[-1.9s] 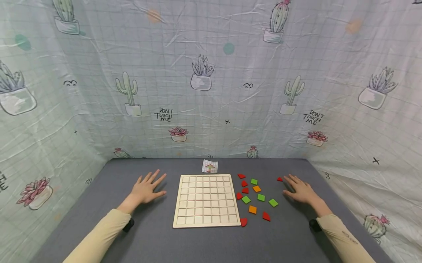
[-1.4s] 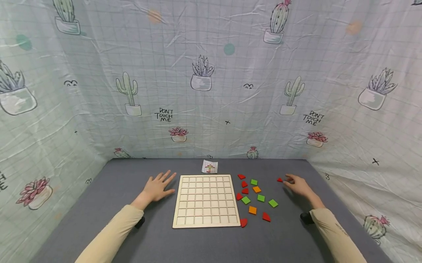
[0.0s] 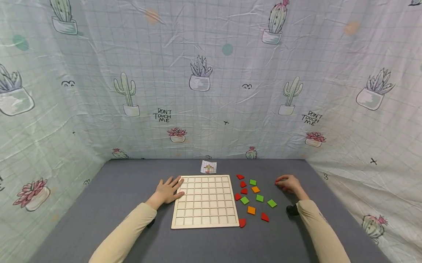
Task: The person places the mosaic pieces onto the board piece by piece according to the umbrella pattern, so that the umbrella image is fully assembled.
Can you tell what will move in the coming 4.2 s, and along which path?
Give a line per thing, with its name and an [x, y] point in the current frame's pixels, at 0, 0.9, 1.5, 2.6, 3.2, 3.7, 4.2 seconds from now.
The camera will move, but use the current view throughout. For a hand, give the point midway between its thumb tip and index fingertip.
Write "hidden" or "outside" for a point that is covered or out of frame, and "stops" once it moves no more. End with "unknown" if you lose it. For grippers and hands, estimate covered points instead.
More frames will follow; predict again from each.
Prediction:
small red triangle tile: [277, 182] [275, 185] [267, 184] [219, 185] [206, 186] stops
right hand: [276, 183] [275, 187] [267, 186] [220, 186] [205, 186] stops

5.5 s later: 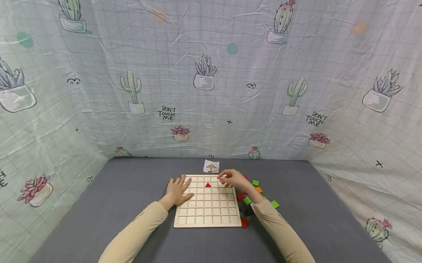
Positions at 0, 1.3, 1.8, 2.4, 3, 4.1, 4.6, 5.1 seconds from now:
red quarter-circle tile: [240, 197] [240, 197] [240, 197] [240, 197] [240, 197] [239, 193] [230, 190] [215, 190]
right hand: [218, 180] [262, 194] [267, 204] [252, 213] [240, 197] [239, 194] [230, 191] [216, 190]

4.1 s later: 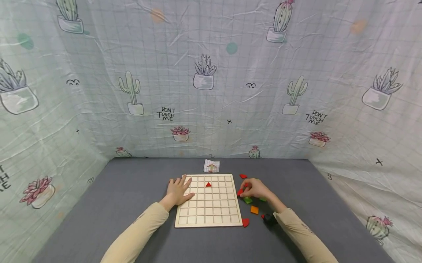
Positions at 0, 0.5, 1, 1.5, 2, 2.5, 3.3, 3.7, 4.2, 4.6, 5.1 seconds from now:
red quarter-circle tile: [240, 193] [231, 190] [216, 190] [206, 190] [202, 189] stops
right hand: [240, 194] [231, 191] [216, 190] [206, 190] [202, 190] [201, 192] [210, 186] [227, 189] [255, 196] [270, 199] [277, 203]

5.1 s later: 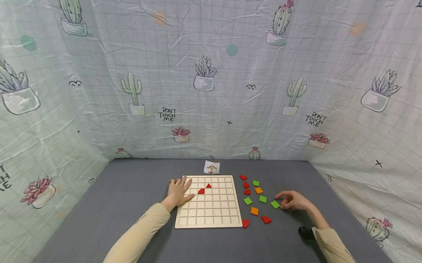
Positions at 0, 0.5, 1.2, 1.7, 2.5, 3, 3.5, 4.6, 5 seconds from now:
green square tile: [275, 205] [274, 204] [273, 202] [264, 199] [238, 193] [222, 191] [212, 191] stops
right hand: [278, 204] [275, 205] [274, 204] [267, 201] [239, 195] [223, 193] [213, 193] [210, 192] [212, 187]

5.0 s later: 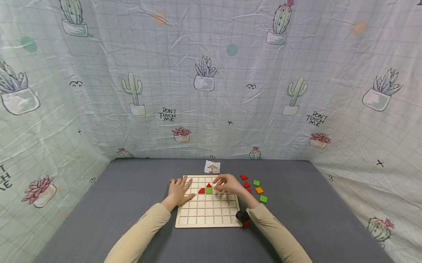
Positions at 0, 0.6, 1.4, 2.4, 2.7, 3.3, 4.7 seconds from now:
red quarter-circle tile: [246, 224] [246, 224] [246, 223] [247, 220] [248, 220] [247, 215] [217, 190]
right hand: [213, 187] [229, 199] [244, 222] [245, 224] [247, 223] [246, 217] [216, 191]

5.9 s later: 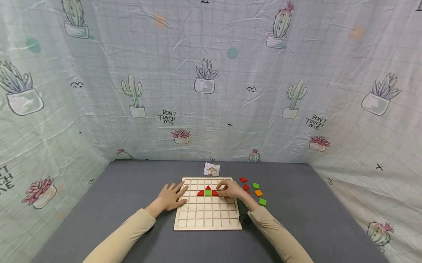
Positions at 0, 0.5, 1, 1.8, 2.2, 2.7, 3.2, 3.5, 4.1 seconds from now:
red quarter-circle tile: hidden hidden [266, 222] [264, 220] [263, 217] [263, 216] [257, 212] [247, 209] [219, 202]
left hand: [186, 195] [185, 206] [182, 218] stops
right hand: [216, 192] [234, 193] [254, 210] [262, 223] [262, 218] [264, 218] [258, 213] [249, 210] [221, 204]

